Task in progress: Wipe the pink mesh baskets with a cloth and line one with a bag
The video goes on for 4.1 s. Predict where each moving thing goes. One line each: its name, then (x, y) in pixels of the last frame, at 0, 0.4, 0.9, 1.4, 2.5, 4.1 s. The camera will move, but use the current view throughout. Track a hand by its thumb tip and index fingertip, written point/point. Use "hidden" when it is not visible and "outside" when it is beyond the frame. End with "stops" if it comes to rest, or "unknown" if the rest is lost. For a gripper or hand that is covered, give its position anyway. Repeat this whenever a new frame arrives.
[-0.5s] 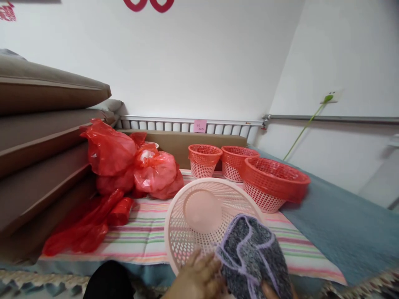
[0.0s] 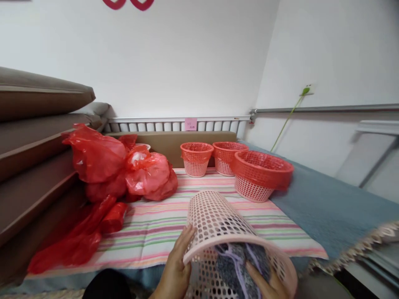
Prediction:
pink mesh basket: (228, 243) (231, 245) (195, 219) (193, 212) (192, 209) (187, 215)
gray cloth with purple trim: hidden (199, 275) (200, 223) hidden (182, 208) hidden
left hand: (187, 257)/(193, 230) (190, 261)/(197, 239) (168, 227)/(169, 223) (166, 217)/(172, 218) (165, 216)/(171, 221) (158, 227)/(163, 238)

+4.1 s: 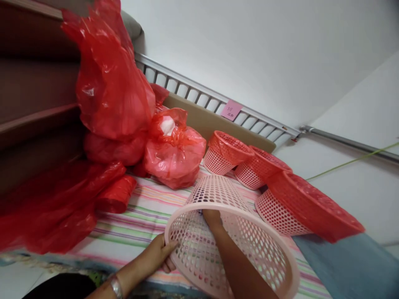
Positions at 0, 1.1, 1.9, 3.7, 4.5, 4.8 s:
gray cloth with purple trim: hidden (202, 209) (190, 221) (200, 211) (195, 210) (189, 221)
left hand: (180, 236)/(179, 247) (177, 227)/(177, 229) (179, 226)/(178, 230) (180, 238)/(177, 251) (176, 221)/(175, 225) (175, 219)/(175, 226)
right hand: (205, 204)/(203, 198) (206, 205)/(203, 201) (197, 223)/(195, 212) (204, 206)/(202, 200) (201, 209)/(199, 204) unknown

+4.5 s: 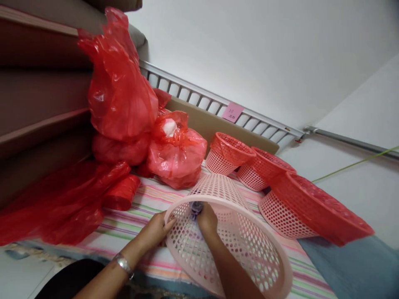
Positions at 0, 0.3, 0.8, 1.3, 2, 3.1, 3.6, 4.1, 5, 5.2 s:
pink mesh basket: (226, 234) (226, 232) (223, 234) (226, 235) (225, 238) (225, 237) (232, 245) (226, 236) (219, 230) (222, 229)
gray cloth with purple trim: (196, 209) (190, 221) (178, 243) (203, 208) (182, 241) hidden (191, 228) (200, 208) (197, 203) (199, 201)
left hand: (177, 218)/(176, 223) (176, 217)/(176, 224) (178, 217)/(176, 226) (176, 218)/(177, 226) (182, 228)/(184, 236) (179, 231)/(175, 249) (182, 224)/(182, 231) (178, 218)/(177, 229) (175, 215)/(176, 216) (177, 228)/(174, 234)

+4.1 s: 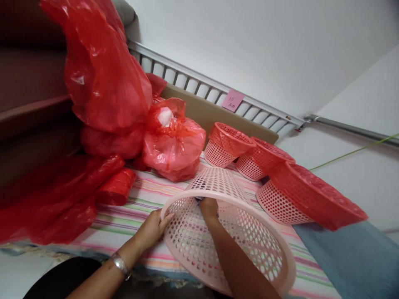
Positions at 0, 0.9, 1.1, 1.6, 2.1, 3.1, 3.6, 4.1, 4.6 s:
pink mesh basket: (226, 228) (219, 222) (222, 221) (222, 222) (221, 225) (223, 223) (225, 227) (228, 223) (224, 225)
gray cloth with purple trim: (199, 199) (196, 195) (198, 192) (191, 205) (182, 234) (198, 199) (188, 218) (202, 201) (189, 218)
left hand: (176, 212)/(176, 223) (174, 209)/(174, 210) (175, 221)/(173, 227) (179, 220)/(175, 238) (174, 212)/(175, 220) (178, 214)/(176, 229) (178, 214)/(177, 227) (179, 214)/(180, 221) (178, 214)/(177, 223)
right hand: (203, 196)/(202, 192) (203, 197)/(203, 194) (204, 193)/(203, 192) (195, 213)/(194, 203) (191, 236)/(186, 221) (202, 205)/(200, 194) (196, 232)/(192, 215) (207, 196)/(206, 191) (195, 229)/(193, 217)

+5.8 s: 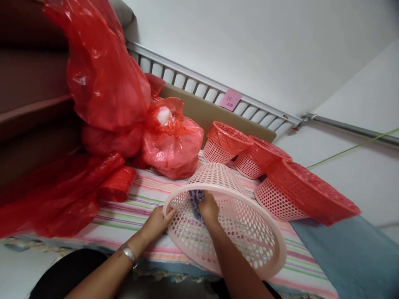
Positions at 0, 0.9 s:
gray cloth with purple trim: (196, 201) (182, 220)
right hand: (203, 201)/(202, 192) (191, 226)/(188, 209)

